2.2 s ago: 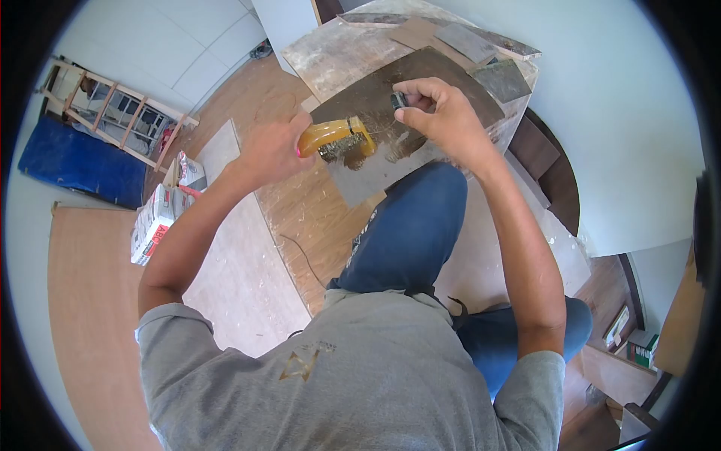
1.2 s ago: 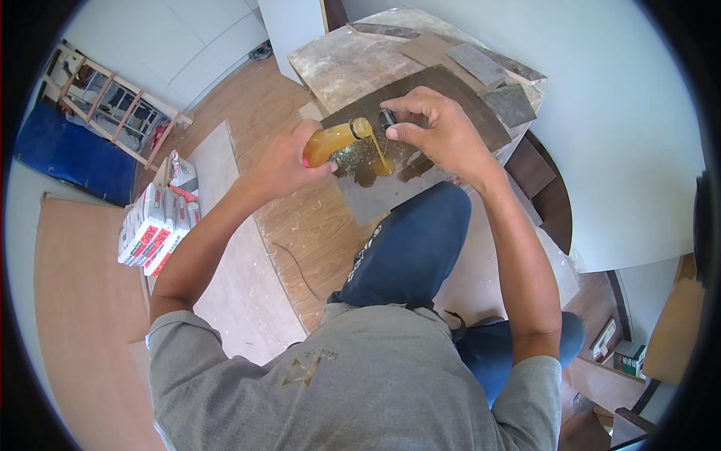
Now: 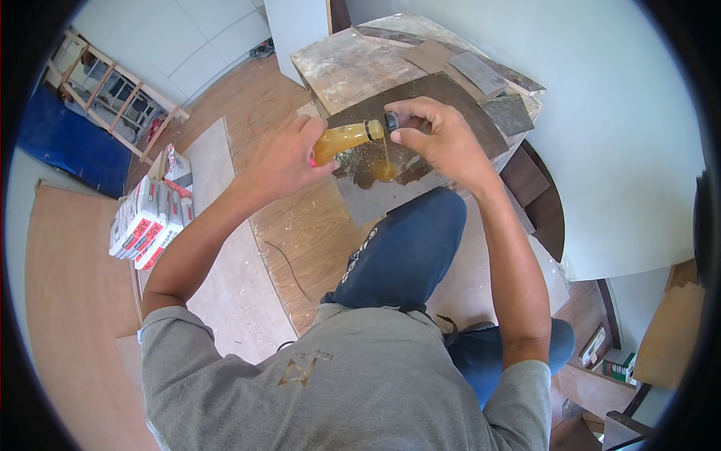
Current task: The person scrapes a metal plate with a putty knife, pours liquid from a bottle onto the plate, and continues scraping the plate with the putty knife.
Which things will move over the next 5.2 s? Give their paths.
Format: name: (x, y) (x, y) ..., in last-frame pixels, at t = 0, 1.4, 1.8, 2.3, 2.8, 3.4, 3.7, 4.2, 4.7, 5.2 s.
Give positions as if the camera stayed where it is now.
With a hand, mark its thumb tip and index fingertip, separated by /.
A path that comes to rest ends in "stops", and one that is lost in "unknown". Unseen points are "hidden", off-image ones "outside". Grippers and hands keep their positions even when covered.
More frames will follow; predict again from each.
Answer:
bottle of amber liquid with pink label: (328, 144) (320, 151) (314, 162) (311, 182) (315, 162) (328, 172) (326, 170) (322, 180) (341, 169) (339, 159)
black bottle cap: (391, 122) (370, 127) (364, 131) (360, 142) (368, 113) (377, 131) (372, 127) (374, 133) (386, 118) (378, 104)
left hand: (331, 162)/(320, 131) (337, 170)/(324, 136) (332, 187)/(326, 154) (324, 217)/(334, 187) (336, 188)/(328, 158) (345, 200)/(341, 171) (340, 202)/(343, 171) (327, 215)/(345, 189) (354, 203)/(362, 173) (356, 191)/(365, 154)
right hand: (393, 133)/(389, 107) (378, 133)/(365, 108) (374, 139)/(361, 113) (351, 143)/(372, 133) (363, 120)/(377, 122) (374, 137)/(384, 124) (377, 138)/(363, 117) (382, 147)/(364, 123) (364, 112)/(409, 126) (376, 87)/(390, 89)

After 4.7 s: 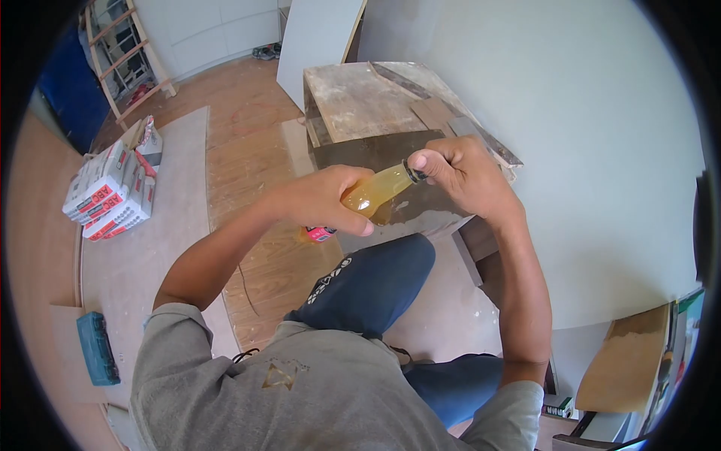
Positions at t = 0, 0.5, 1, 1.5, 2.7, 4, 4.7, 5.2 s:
bottle of amber liquid with pink label: (363, 200) (362, 191) (357, 141) (386, 93) (388, 86) (385, 94) stops
black bottle cap: (417, 169) (409, 153) (395, 114) (419, 65) (394, 60) hidden (394, 60) (394, 60)
flat gray putty scraper: (494, 179) (494, 179) (494, 179) (494, 179) (483, 186) (433, 172) (438, 189) (448, 185)
left hand: (369, 233)/(375, 208) (373, 223)/(382, 191) (367, 160)/(348, 133) (398, 111)/(378, 79) (403, 97)/(378, 78) (300, 222)/(326, 234) (328, 213)/(346, 208) (319, 207)/(342, 202)
right hand: (405, 159)/(430, 180) (420, 142)/(424, 145) (392, 98)/(406, 113) (419, 55)/(441, 80) (497, 183)/(492, 195) (445, 163)/(440, 161) (451, 175)/(452, 162) (468, 160)/(465, 161)

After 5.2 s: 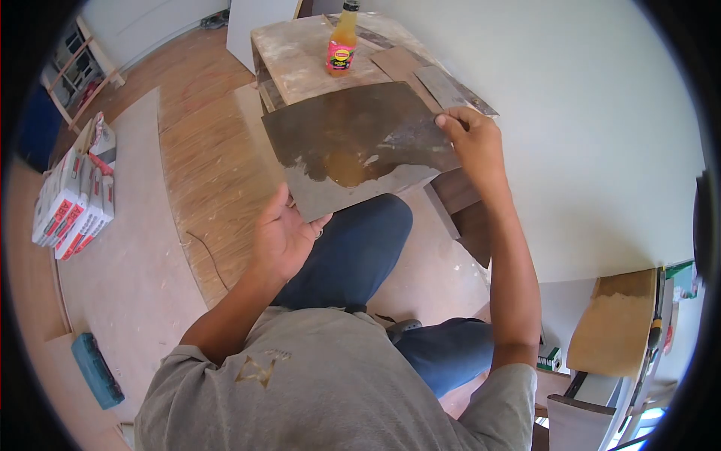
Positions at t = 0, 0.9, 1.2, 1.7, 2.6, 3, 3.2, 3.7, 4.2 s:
large dark rectangular plate: (351, 143) (347, 158) (347, 157) (365, 160) (381, 157) (381, 153) (381, 153) (375, 151) (374, 149)
flat gray putty scraper: (419, 141) (393, 129) (399, 114) (405, 209) (380, 235) (371, 197) (386, 239) (403, 216) (412, 212)
left hand: (274, 181)/(300, 171) (307, 179)/(335, 167) (310, 158)/(353, 149) (339, 159)/(379, 154) (359, 167)/(396, 165) (358, 166)/(394, 165) (354, 165)/(391, 160) (348, 164)/(388, 160) (349, 156)/(392, 154)
right hand: (443, 113)/(438, 113) (407, 118)/(411, 114) (403, 127)/(409, 119) (424, 227)/(418, 209) (394, 249)/(384, 229) (395, 220)/(383, 201) (410, 234)/(395, 211) (419, 237)/(410, 210) (439, 233)/(422, 203)

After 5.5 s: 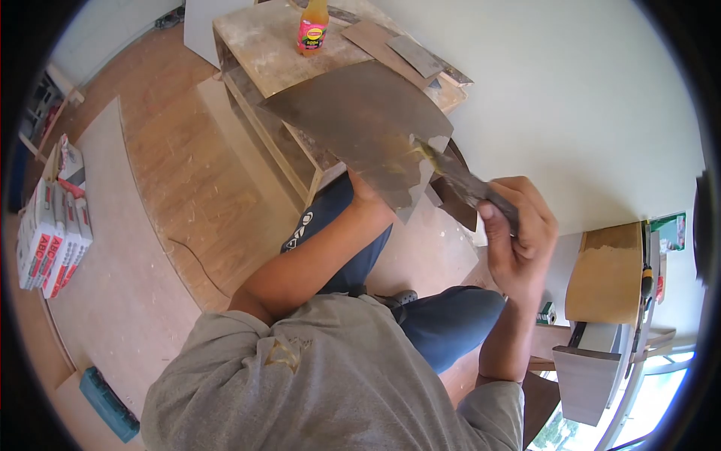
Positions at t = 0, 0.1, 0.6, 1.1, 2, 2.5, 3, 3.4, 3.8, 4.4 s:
large dark rectangular plate: (365, 124) (365, 124) (360, 124) (356, 123) (334, 122) (331, 122) (335, 119) (347, 120) (344, 128) (337, 131)
flat gray putty scraper: (462, 178) (454, 185) (418, 208) (407, 206) (410, 135) (396, 144) (398, 182) (457, 118) (400, 158) (365, 141)
left hand: (352, 127)/(387, 117) (349, 127)/(384, 117) (336, 124)/(370, 111) (337, 123)/(370, 117) (308, 115)/(345, 101) (299, 120)/(336, 106) (310, 107)/(347, 94) (306, 102)/(346, 90) (318, 104)/(357, 93) (310, 112)/(350, 99)
right hand: (481, 199)/(480, 184) (464, 200)/(462, 183) (447, 221)/(430, 199) (437, 229)/(419, 204) (439, 150)/(423, 127) (426, 161)/(406, 143) (432, 193)/(414, 176) (472, 133)/(465, 116) (428, 172)/(415, 156) (403, 147)/(386, 134)

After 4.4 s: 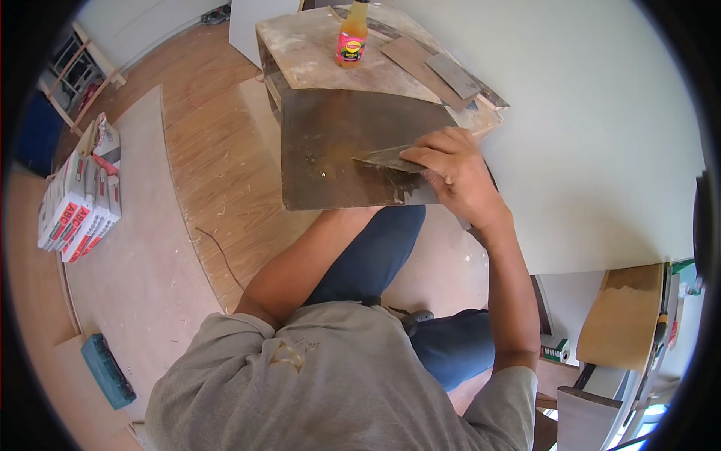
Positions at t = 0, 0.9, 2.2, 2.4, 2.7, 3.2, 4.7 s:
large dark rectangular plate: (366, 147) (386, 149) (380, 148) (391, 149) (393, 151) (405, 157) (409, 158)
flat gray putty scraper: (392, 159) (479, 194) (446, 193) (477, 206) (471, 188) (457, 206) (474, 205)
left hand: (341, 125)/(381, 116) (356, 120)/(397, 113) (357, 126)/(395, 120) (362, 127)/(398, 121) (377, 131)/(408, 125) (397, 135)/(427, 130) (398, 135)/(433, 129)
right hand: (429, 168)/(412, 154) (506, 211)/(492, 186) (469, 215)/(455, 194) (496, 222)/(483, 199) (502, 207)/(495, 188) (473, 233)/(469, 216) (482, 228)/(482, 221)

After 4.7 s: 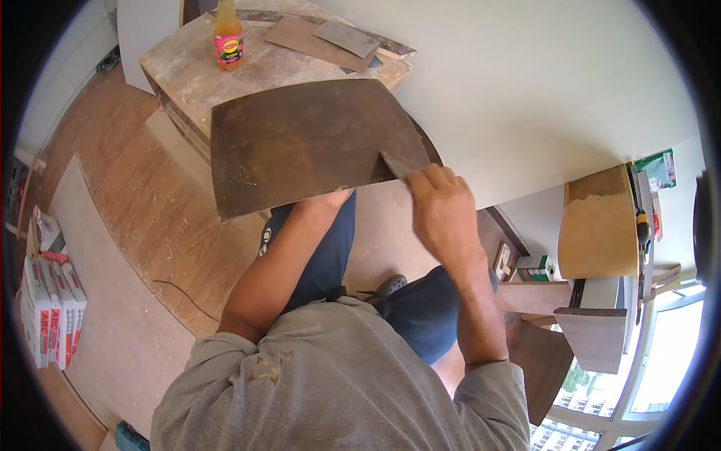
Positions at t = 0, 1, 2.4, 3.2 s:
large dark rectangular plate: (315, 141) (280, 145) (263, 156) (267, 158)
flat gray putty scraper: (398, 167) (405, 137) (226, 84) (240, 178)
left hand: (297, 122)/(332, 102) (268, 126)/(305, 110) (262, 173)/(256, 128) (253, 167)/(247, 135)
right hand: (414, 188)/(412, 180) (442, 149)/(413, 130) (256, 77)/(245, 71) (268, 151)/(246, 154)

